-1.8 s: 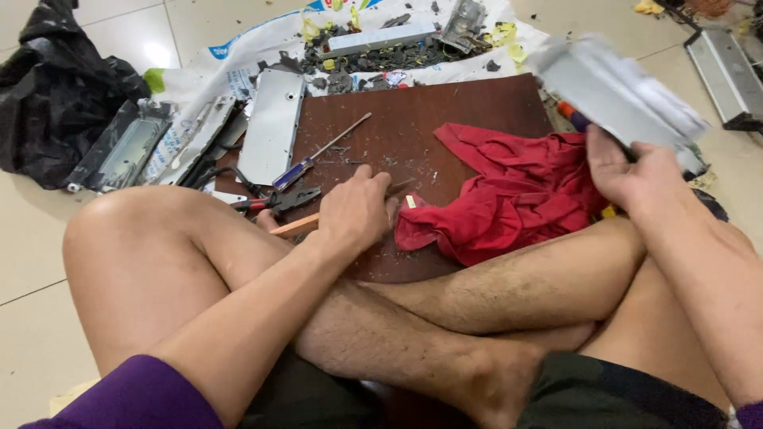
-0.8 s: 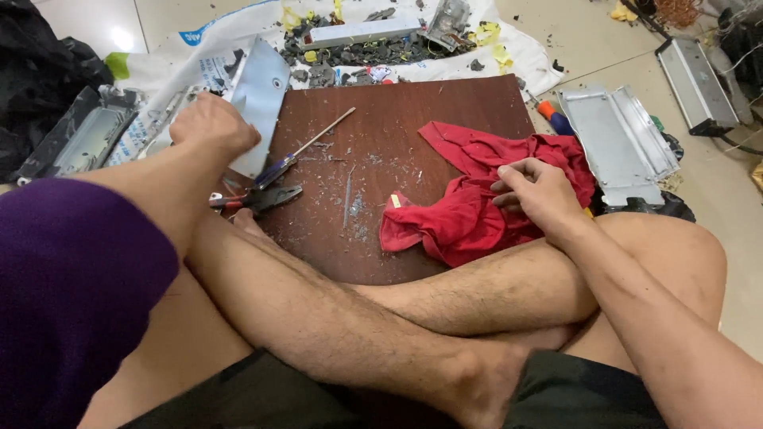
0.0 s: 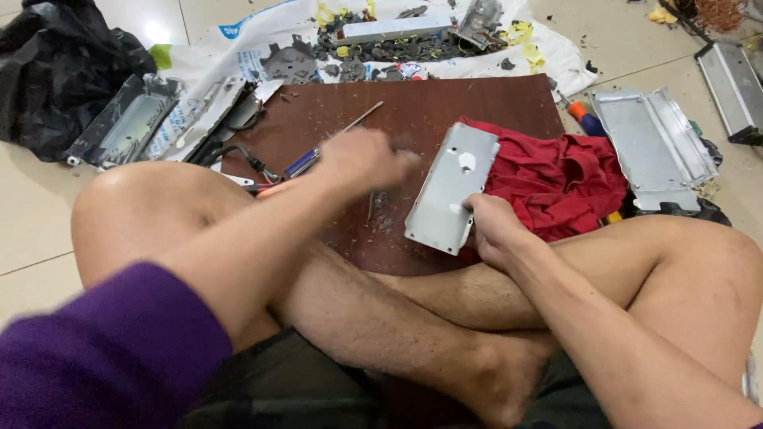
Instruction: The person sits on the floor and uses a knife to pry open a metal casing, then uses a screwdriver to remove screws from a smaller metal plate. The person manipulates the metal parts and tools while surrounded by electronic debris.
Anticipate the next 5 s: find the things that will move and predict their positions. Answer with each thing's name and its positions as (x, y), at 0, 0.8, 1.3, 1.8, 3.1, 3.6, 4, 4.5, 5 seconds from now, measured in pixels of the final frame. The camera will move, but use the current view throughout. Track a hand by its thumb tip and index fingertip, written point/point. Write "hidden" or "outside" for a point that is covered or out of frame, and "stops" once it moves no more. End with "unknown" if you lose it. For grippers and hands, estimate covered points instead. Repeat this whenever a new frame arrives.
small silver metal plate with holes: (452, 188) (430, 184) (437, 181) (440, 191) (441, 184) (422, 191) (434, 184) (426, 191) (430, 185)
screwdriver with blue handle: (331, 139) (342, 133) (406, 205) (421, 204) (427, 187) (427, 195) (428, 201) (427, 192) (429, 201)
left hand: (409, 161)/(375, 161) (322, 150)/(319, 141) (405, 227)/(397, 216) (413, 228)/(412, 219) (439, 185)/(430, 191) (431, 172)/(425, 175) (426, 233)/(412, 203) (434, 197)/(429, 200) (425, 228)/(416, 234)
right hand: (466, 199)/(470, 197) (435, 206)/(449, 202) (434, 202)/(455, 207) (438, 218)/(459, 224) (433, 203)/(450, 219) (414, 220)/(428, 224) (427, 212)/(447, 221) (426, 209)/(443, 223) (431, 218)/(447, 228)

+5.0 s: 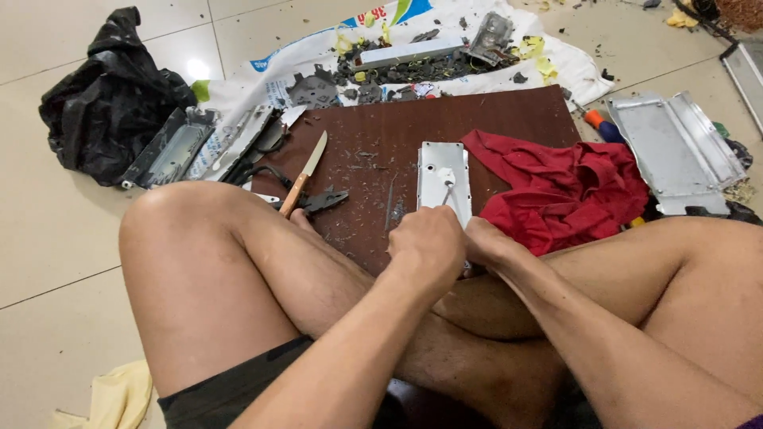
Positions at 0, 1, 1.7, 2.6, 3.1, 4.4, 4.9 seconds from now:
left hand: (439, 240)/(431, 246) (444, 234)/(439, 242) (441, 222)/(433, 222) (437, 218)/(431, 224) (444, 217)/(439, 222) (436, 182)/(432, 185) (434, 256)/(428, 231)
right hand: (448, 234)/(465, 244) (444, 249)/(460, 253) (443, 237)/(463, 236) (442, 234)/(462, 242) (434, 229)/(454, 234) (419, 234)/(439, 236) (447, 233)/(468, 243)

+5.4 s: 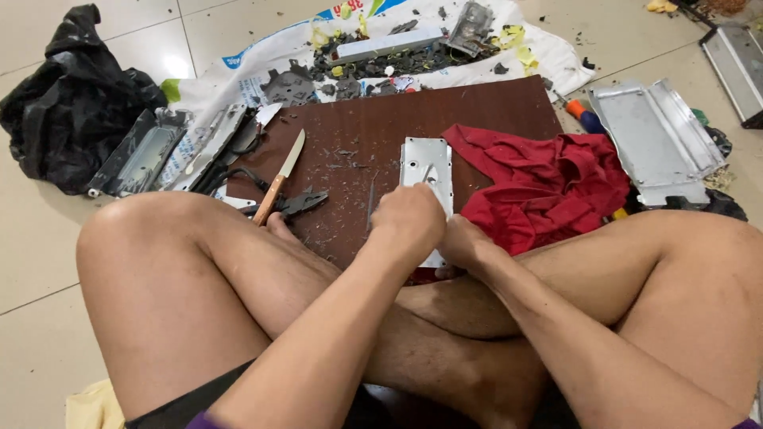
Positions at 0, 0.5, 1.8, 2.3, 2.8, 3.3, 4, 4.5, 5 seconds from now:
small silver metal plate with holes: (427, 198) (433, 194) (425, 199) (445, 195) (448, 210) (449, 205) (454, 203) (456, 196) (463, 194)
screwdriver with blue handle: (417, 195) (417, 213) (421, 202) (380, 217) (401, 231) (416, 221) (412, 226) (416, 217) (425, 210)
left hand: (426, 209)/(414, 208) (419, 238)/(407, 232) (423, 215)/(419, 210) (374, 234)/(381, 217) (392, 254)/(402, 242) (412, 240)/(415, 237) (408, 251)/(408, 248) (423, 232)/(413, 243) (427, 226)/(419, 229)
right hand: (435, 240)/(449, 231) (434, 222)/(453, 239) (431, 245)/(450, 242) (453, 192)/(486, 198) (439, 237)/(457, 183) (438, 232)/(453, 182) (439, 229)/(457, 182) (441, 221)/(460, 183) (451, 217)/(470, 185)

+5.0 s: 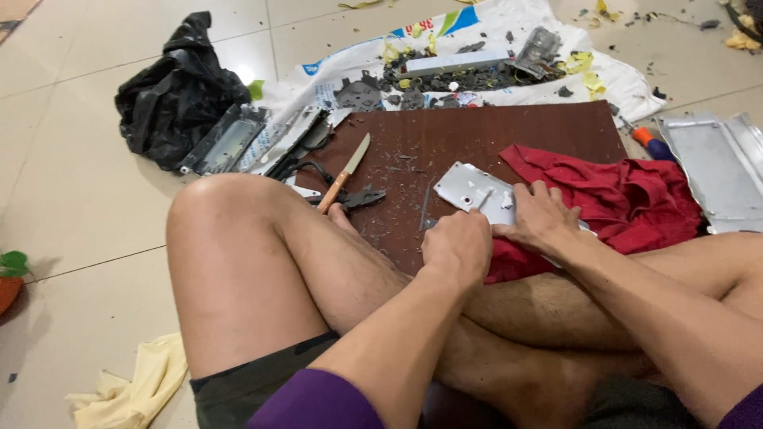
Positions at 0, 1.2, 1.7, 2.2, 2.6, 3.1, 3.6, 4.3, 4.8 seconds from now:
screwdriver with blue handle: (473, 216) (472, 206) (466, 226) (464, 227) (464, 221) (472, 213) (470, 229) (460, 236) (462, 230)
left hand: (474, 230)/(465, 234) (468, 220)/(468, 222) (459, 247)/(460, 238) (455, 253)/(459, 232) (457, 239)/(462, 226) (471, 220)/(468, 223) (463, 249)/(462, 237) (449, 262)/(455, 239) (454, 256)/(458, 234)
right hand: (496, 228)/(517, 199) (497, 230)/(517, 197) (491, 237)/(511, 197) (488, 236)/(512, 196) (487, 234)/(507, 195) (491, 234)/(508, 195) (488, 234)/(511, 196) stops

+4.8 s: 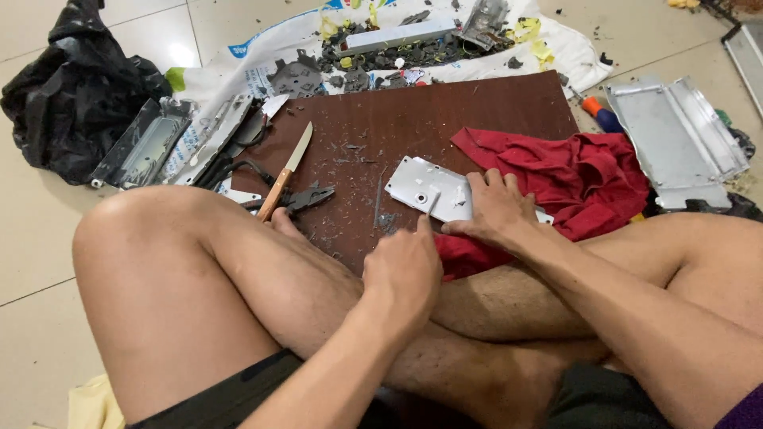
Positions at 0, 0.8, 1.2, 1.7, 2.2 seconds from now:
screwdriver with blue handle: (423, 220) (432, 226) (420, 215) (416, 218) (397, 208)
left hand: (416, 249)/(419, 224) (422, 255)/(429, 230) (415, 245)/(418, 218) (417, 245)/(416, 218) (394, 233)/(397, 206)

